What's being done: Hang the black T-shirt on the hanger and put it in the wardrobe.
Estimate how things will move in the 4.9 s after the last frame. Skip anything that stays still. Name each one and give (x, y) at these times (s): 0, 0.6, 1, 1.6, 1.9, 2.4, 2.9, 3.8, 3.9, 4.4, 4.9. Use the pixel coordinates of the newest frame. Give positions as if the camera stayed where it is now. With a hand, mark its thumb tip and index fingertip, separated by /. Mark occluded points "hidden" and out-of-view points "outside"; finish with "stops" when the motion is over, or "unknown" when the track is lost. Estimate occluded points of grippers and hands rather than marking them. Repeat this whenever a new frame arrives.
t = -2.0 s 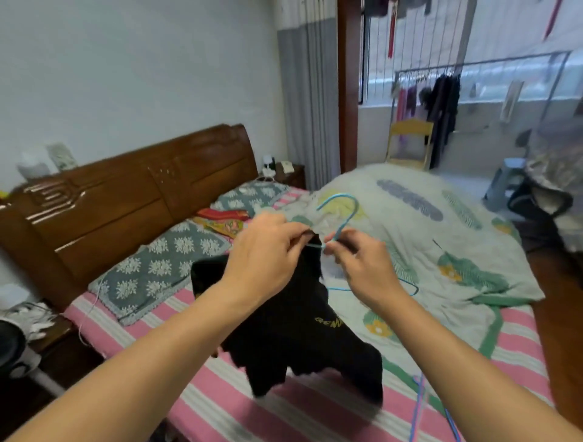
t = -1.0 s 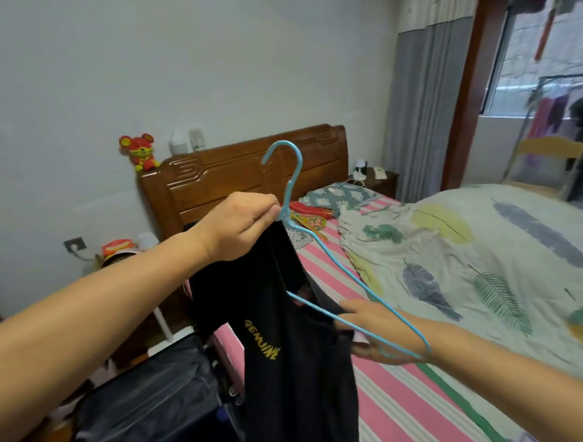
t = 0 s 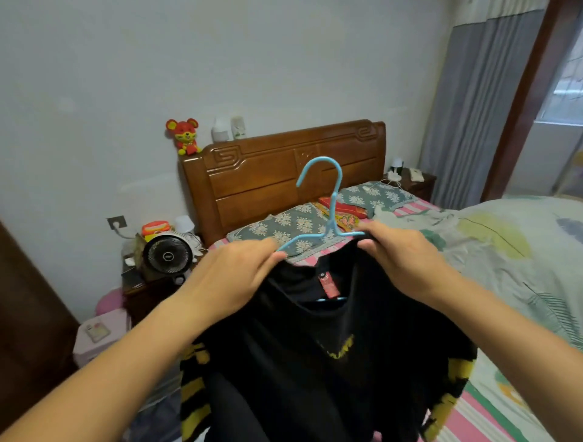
black T-shirt with yellow GENUINE print: (328, 369) (162, 361) (121, 340) (90, 397) outside hidden hidden hidden hidden hidden hidden
light blue hanger: (330, 237) (160, 242) (79, 255) outside outside hidden hidden hidden hidden hidden hidden
left hand: (281, 251)/(267, 262) (111, 260)/(118, 259) (76, 252)/(78, 250) outside outside unknown
right hand: (359, 239)/(355, 234) (258, 243)/(253, 246) (175, 247)/(172, 253) (92, 293)/(69, 295) outside unknown

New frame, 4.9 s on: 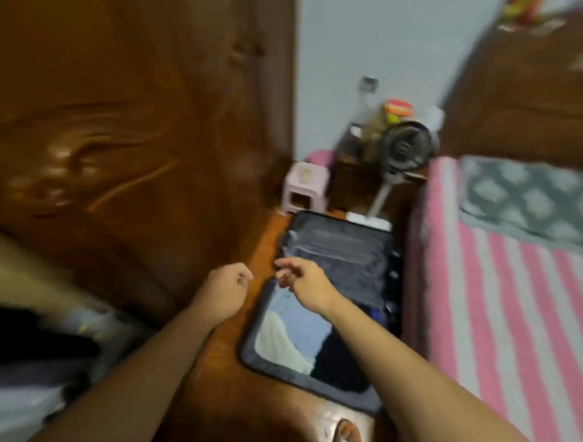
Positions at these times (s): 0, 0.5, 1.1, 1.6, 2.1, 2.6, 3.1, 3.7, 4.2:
black T-shirt with small chest logo: (344, 360) (344, 360) (344, 360) (350, 348) (378, 336) (527, 339) outside outside outside
left hand: (241, 282)/(252, 286) (449, 419)/(455, 433) (334, 368)/(337, 369) (328, 376)/(324, 375) (398, 298)/(389, 309) outside outside outside outside
right hand: (293, 277)/(276, 270) outside (374, 382)/(374, 375) (362, 388)/(365, 379) (423, 391)/(427, 378) outside unknown

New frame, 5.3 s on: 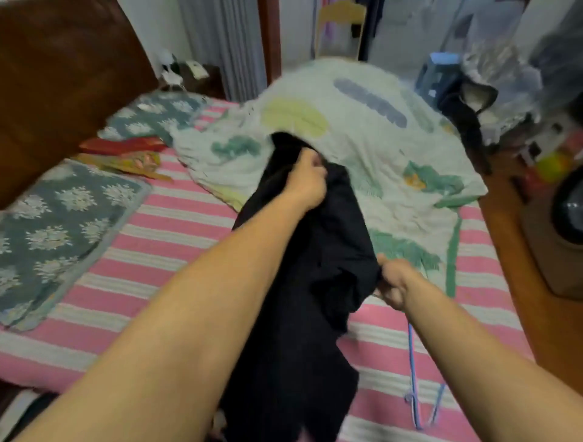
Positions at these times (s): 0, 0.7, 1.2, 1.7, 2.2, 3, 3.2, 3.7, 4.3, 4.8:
black T-shirt with small chest logo: (305, 292) (310, 326) (310, 326) (304, 337) (304, 334) (346, 322) (326, 356) outside outside outside
blue hanger: (424, 374) (424, 374) (439, 344) (335, 316) (300, 318) (431, 225) (451, 282) (434, 346) (370, 374) (370, 354)
left hand: (317, 175)/(319, 172) (294, 403)/(288, 385) (304, 410)/(296, 388) (245, 378)/(230, 375) (232, 356)/(235, 361) (366, 240)/(380, 234) (380, 252)/(392, 235) (337, 413)/outside outside outside
right hand: (372, 267)/(364, 265) (425, 389)/(438, 386) (452, 377)/(457, 377) (353, 346)/(348, 345) (315, 314)/(308, 314) (392, 229)/(396, 203) (389, 279)/(409, 241) (389, 346)/(406, 323) (330, 374)/(355, 358) (313, 355)/(337, 334)

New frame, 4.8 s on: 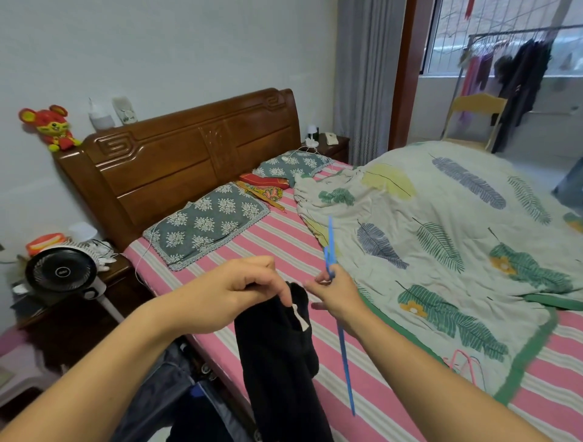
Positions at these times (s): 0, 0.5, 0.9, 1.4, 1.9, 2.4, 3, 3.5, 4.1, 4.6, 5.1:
black T-shirt with small chest logo: (281, 369) (278, 363) (318, 361) (321, 390) (318, 376) (314, 372) (317, 356) (286, 343) (280, 340) (205, 377) (56, 433)
blue hanger: (335, 296) (338, 303) (408, 299) (455, 340) (405, 308) (380, 311) (387, 282) (334, 237) (223, 234) (142, 279) outside
left hand: (278, 286)/(292, 303) (241, 280)/(251, 296) (264, 296)/(281, 270) (313, 310)/(316, 303) (319, 306)/(333, 291) (344, 299)/(364, 282) (371, 274)/(345, 273) (304, 232)/(290, 244) (191, 253)/(186, 277) (93, 293)/(96, 301) outside
right hand: (306, 286)/(323, 282) (326, 317)/(339, 301) (388, 304)/(397, 290) (439, 327)/(439, 336) (391, 296)/(399, 307) (373, 301)/(376, 311) (383, 270)/(389, 279) (335, 339)/(328, 334) (392, 295)/(360, 291) (221, 271)/(232, 266) (43, 291)/(75, 300)

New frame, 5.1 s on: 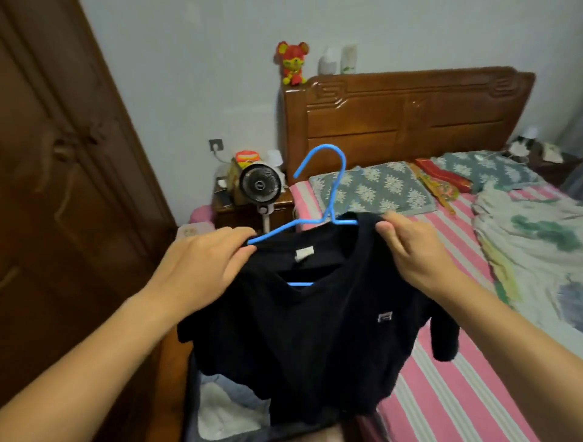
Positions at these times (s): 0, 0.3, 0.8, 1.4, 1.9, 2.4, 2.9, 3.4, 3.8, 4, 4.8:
black T-shirt with small chest logo: (314, 328) (249, 322) (184, 319) outside outside hidden outside outside hidden hidden hidden
blue hanger: (326, 223) (222, 208) (136, 218) outside hidden hidden hidden hidden hidden hidden hidden
left hand: (250, 244)/(252, 237) (157, 237)/(153, 241) (61, 265)/(46, 261) outside unknown
right hand: (379, 218)/(392, 237) (331, 232)/(331, 231) (235, 201)/(225, 169) (78, 377)/outside unknown

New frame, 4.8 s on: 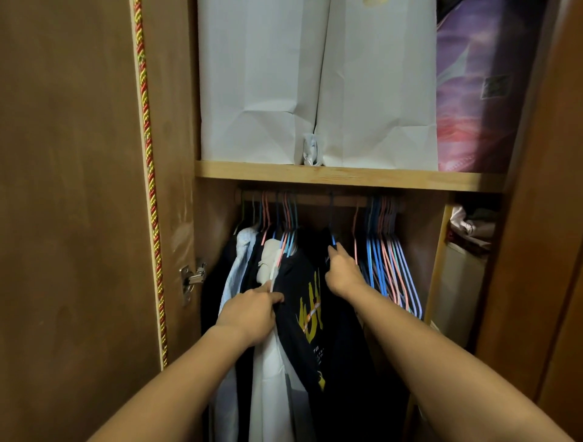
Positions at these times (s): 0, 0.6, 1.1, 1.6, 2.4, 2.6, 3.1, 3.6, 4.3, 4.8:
black T-shirt with small chest logo: (351, 355) (311, 354) (312, 340) (312, 340) hidden hidden hidden hidden hidden hidden
blue hanger: (333, 239) (296, 239) (296, 239) (296, 239) hidden hidden hidden hidden hidden hidden
pink hanger: (356, 251) (356, 251) (361, 254) (352, 300) hidden hidden hidden hidden hidden hidden
left hand: (270, 305)/(286, 295) (269, 332)/(274, 278) (280, 323)/(277, 276) (308, 362)/(320, 336) unknown
right hand: (333, 274)/(330, 246) (283, 300)/(291, 265) (379, 274)/(370, 249) (385, 364)/(381, 350) unknown

